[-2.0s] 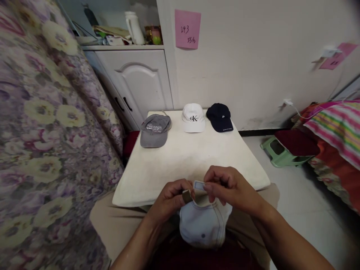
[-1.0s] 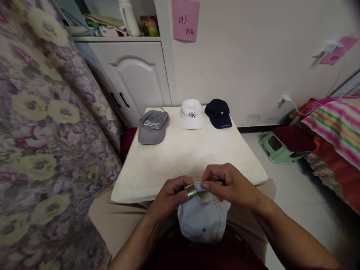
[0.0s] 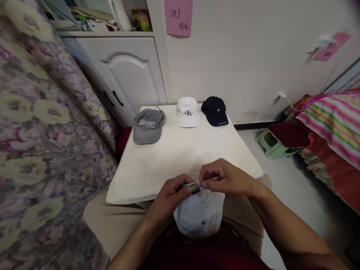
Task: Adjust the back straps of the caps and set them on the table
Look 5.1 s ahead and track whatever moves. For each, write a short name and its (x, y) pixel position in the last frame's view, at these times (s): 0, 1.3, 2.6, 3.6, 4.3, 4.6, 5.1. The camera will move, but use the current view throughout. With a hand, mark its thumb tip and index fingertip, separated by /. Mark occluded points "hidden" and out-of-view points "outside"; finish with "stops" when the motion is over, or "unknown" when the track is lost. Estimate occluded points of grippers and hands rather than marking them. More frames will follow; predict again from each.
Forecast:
light blue baseball cap: (199, 211) (203, 205) (194, 210) (197, 208) (196, 207) (195, 208) (188, 207)
left hand: (196, 188)/(195, 192) (205, 175)/(202, 181) (190, 192)/(189, 198) (196, 185)/(192, 184) (190, 190)/(191, 180) (184, 188)/(185, 188) (179, 184)/(179, 191)
right hand: (202, 187)/(203, 189) (208, 178)/(211, 180) (193, 191)/(197, 193) (196, 195)/(193, 182) (189, 193)/(189, 183) (189, 190)/(188, 183) (189, 183)/(187, 181)

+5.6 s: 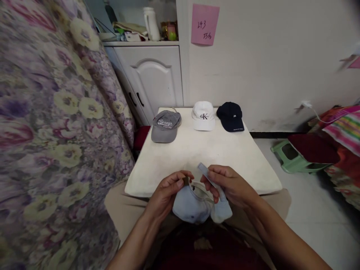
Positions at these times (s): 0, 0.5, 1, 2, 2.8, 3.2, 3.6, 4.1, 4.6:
light blue baseball cap: (199, 203) (198, 204) (199, 204) (203, 203) (207, 205) (207, 206) (208, 207) (215, 205) (218, 206)
left hand: (184, 181)/(186, 184) (188, 183)/(188, 188) (191, 183)/(191, 188) (195, 183)/(195, 188) (201, 187)/(200, 192) (204, 189)/(203, 194) (206, 190)/(205, 196) (208, 195)/(209, 201) (213, 197)/(212, 201)
right hand: (207, 172)/(204, 182) (197, 179)/(203, 188) (199, 181)/(205, 190) (202, 182)/(204, 188) (211, 187)/(211, 193) (212, 188)/(214, 194) (213, 190)/(215, 195) (218, 194)/(217, 196) (219, 194)/(218, 197)

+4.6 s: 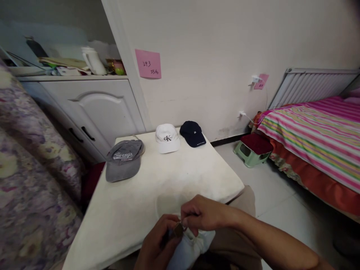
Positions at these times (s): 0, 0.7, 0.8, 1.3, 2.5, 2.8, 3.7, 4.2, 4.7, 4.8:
light blue baseball cap: (188, 244) (185, 249) (185, 247) (185, 247) (185, 246) (184, 251) (186, 246) (183, 237) (184, 244) (185, 243)
left hand: (181, 234)/(182, 239) (183, 234)/(177, 232) (182, 232)/(176, 230) (184, 227)/(178, 222) (186, 229)/(179, 224) (181, 228)/(178, 230) (185, 230)/(186, 230) (170, 213)/(180, 220) (182, 224)/(181, 225) (184, 225)/(182, 227)
right hand: (187, 227)/(187, 232) (185, 227)/(184, 226) (185, 225)/(182, 222) (183, 222)/(183, 219) (184, 222)/(188, 224) (187, 227)/(190, 227) (185, 229)/(192, 219) (189, 215)/(194, 211) (189, 218)/(191, 219) (188, 220)/(191, 221)

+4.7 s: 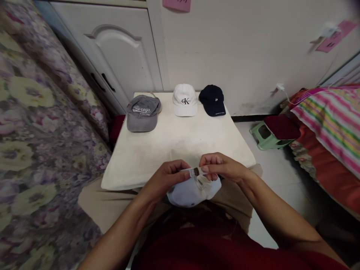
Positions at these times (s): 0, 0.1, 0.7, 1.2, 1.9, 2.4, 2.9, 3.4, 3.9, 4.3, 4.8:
left hand: (194, 173)/(191, 174) (195, 174)/(192, 176) (195, 176)/(190, 179) (197, 178)/(192, 180) (201, 179)/(196, 184) (194, 171)/(196, 185) (194, 171)/(194, 186) (198, 177)/(195, 183) (203, 182)/(200, 186) (199, 177)/(195, 183) (189, 172)/(187, 177)
right hand: (200, 170)/(202, 172) (199, 172)/(201, 174) (200, 174)/(203, 177) (201, 173)/(202, 178) (198, 183)/(203, 182) (199, 186)/(204, 182) (196, 186)/(204, 181) (204, 178)/(205, 182) (202, 179)/(207, 184) (209, 187)/(208, 183) (213, 172)/(203, 174)

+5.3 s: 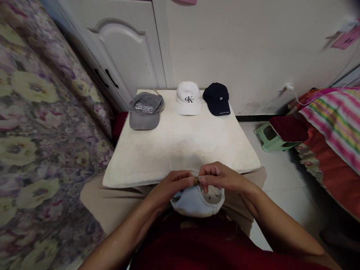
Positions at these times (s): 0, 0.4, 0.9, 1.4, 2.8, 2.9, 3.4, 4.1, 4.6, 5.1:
left hand: (197, 180)/(192, 189) (195, 174)/(197, 187) (200, 187)/(196, 190) (202, 186)/(195, 190) (204, 189)/(199, 196) (203, 189)/(200, 196) (203, 188)/(200, 197) (199, 180)/(196, 189) (203, 182)/(196, 190) (199, 177)/(194, 183)
right hand: (198, 182)/(202, 186) (199, 183)/(203, 186) (202, 184)/(207, 186) (205, 182)/(209, 187) (203, 191)/(207, 189) (203, 191)/(208, 189) (203, 189)/(207, 187) (206, 178)/(210, 181) (207, 174)/(211, 179) (210, 177)/(206, 175)

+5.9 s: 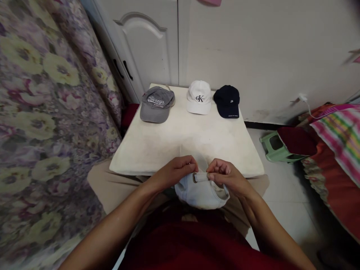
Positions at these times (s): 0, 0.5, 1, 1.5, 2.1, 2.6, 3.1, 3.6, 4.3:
left hand: (199, 168)/(198, 175) (200, 173)/(200, 176) (195, 178)/(203, 175) (205, 180)/(203, 181) (208, 177)/(203, 177) (209, 179)/(207, 182) (205, 180)/(206, 180) (202, 182)/(199, 180) (202, 180)/(199, 184)
right hand: (207, 177)/(210, 174) (208, 178)/(207, 181) (210, 178)/(211, 181) (210, 178)/(208, 180) (205, 180)/(204, 177) (202, 182)/(206, 181) (208, 172)/(210, 171) (207, 180)/(204, 176) (204, 183)/(205, 183)

